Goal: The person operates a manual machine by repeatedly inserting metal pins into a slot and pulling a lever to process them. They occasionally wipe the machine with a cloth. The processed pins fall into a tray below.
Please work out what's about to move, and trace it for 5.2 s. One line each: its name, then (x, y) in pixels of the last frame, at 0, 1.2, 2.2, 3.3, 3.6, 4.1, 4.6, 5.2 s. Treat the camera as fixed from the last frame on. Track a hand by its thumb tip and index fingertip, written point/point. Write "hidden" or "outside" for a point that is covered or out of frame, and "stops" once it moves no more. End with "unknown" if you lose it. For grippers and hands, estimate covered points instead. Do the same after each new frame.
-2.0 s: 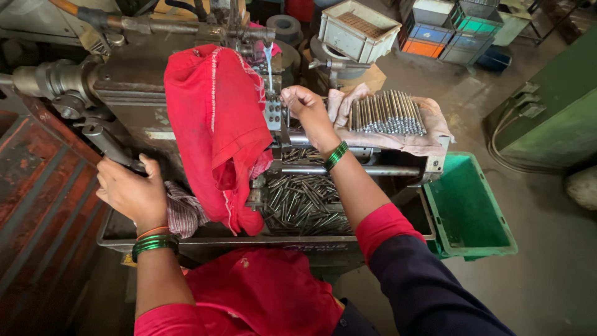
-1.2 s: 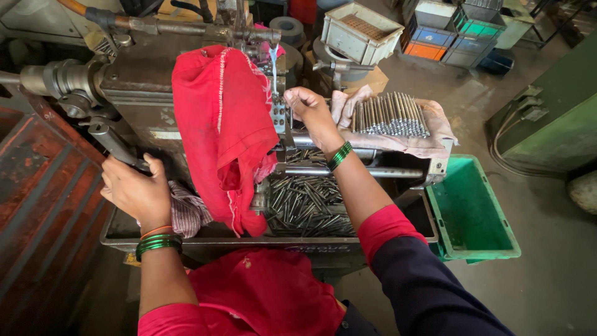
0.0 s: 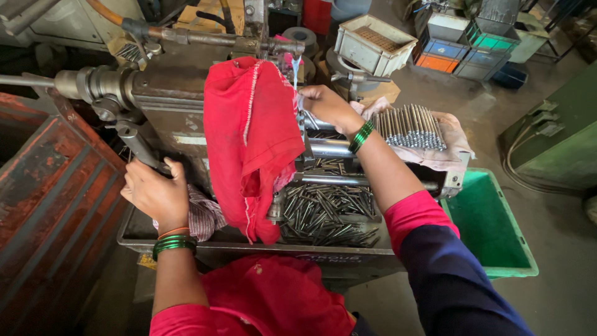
metal pin: (311, 119) (311, 101) (306, 100) hidden hidden hidden hidden hidden
right hand: (298, 102)/(291, 104) (323, 99)/(326, 110) (319, 100)/(310, 96) (324, 111)/(295, 100) stops

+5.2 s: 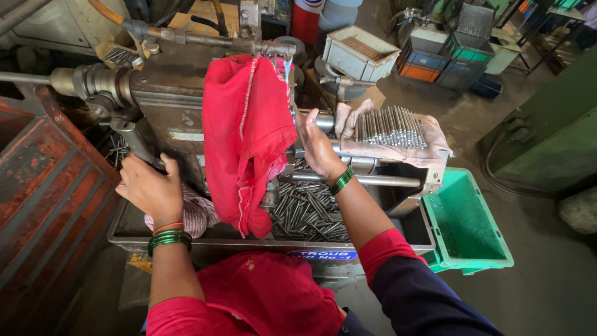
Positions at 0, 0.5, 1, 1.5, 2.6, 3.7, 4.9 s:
right hand: (315, 111)/(289, 105) (315, 111)/(288, 103) (313, 108)/(288, 103) (350, 81)/(315, 91) (362, 148)/(358, 117) (322, 88)/(318, 86) (307, 100)/(302, 97)

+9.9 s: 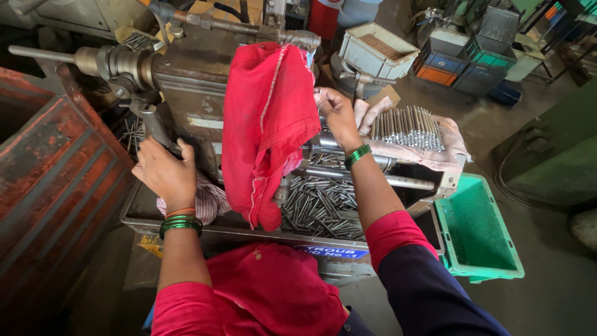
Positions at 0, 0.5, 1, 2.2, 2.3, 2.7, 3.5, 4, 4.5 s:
metal pin: (320, 108) hidden hidden (316, 97) (316, 96) hidden hidden hidden hidden
right hand: (317, 97)/(311, 95) (312, 96)/(305, 104) (307, 99)/(298, 97) (331, 94)/(322, 93) (329, 95)/(321, 93) (328, 95)/(311, 90) (334, 101)/(303, 94) stops

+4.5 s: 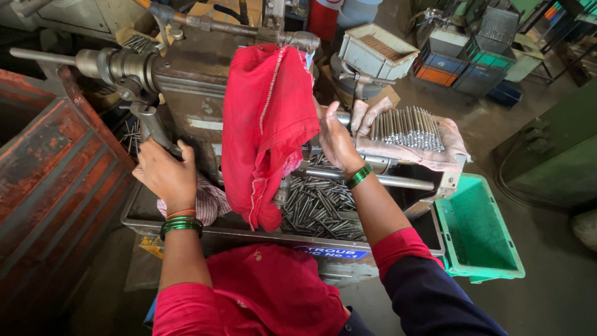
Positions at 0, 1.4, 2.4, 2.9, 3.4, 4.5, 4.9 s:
right hand: (336, 103)/(305, 96) (334, 103)/(303, 98) (335, 104)/(304, 99) (334, 103)/(305, 96) (336, 103)/(303, 100) (332, 100)/(311, 95) (379, 110)/(385, 102)

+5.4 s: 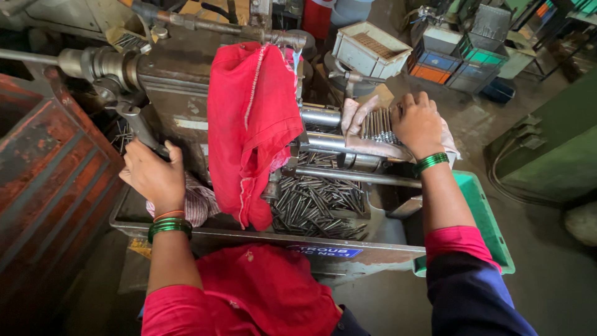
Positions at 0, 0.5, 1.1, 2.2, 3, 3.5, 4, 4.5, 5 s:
metal pin: hidden hidden (328, 107) (315, 105) (309, 111) (309, 110) stops
right hand: (394, 110)/(405, 103) (398, 107)/(408, 102) (327, 93)/(325, 95) (313, 93)/(308, 98) stops

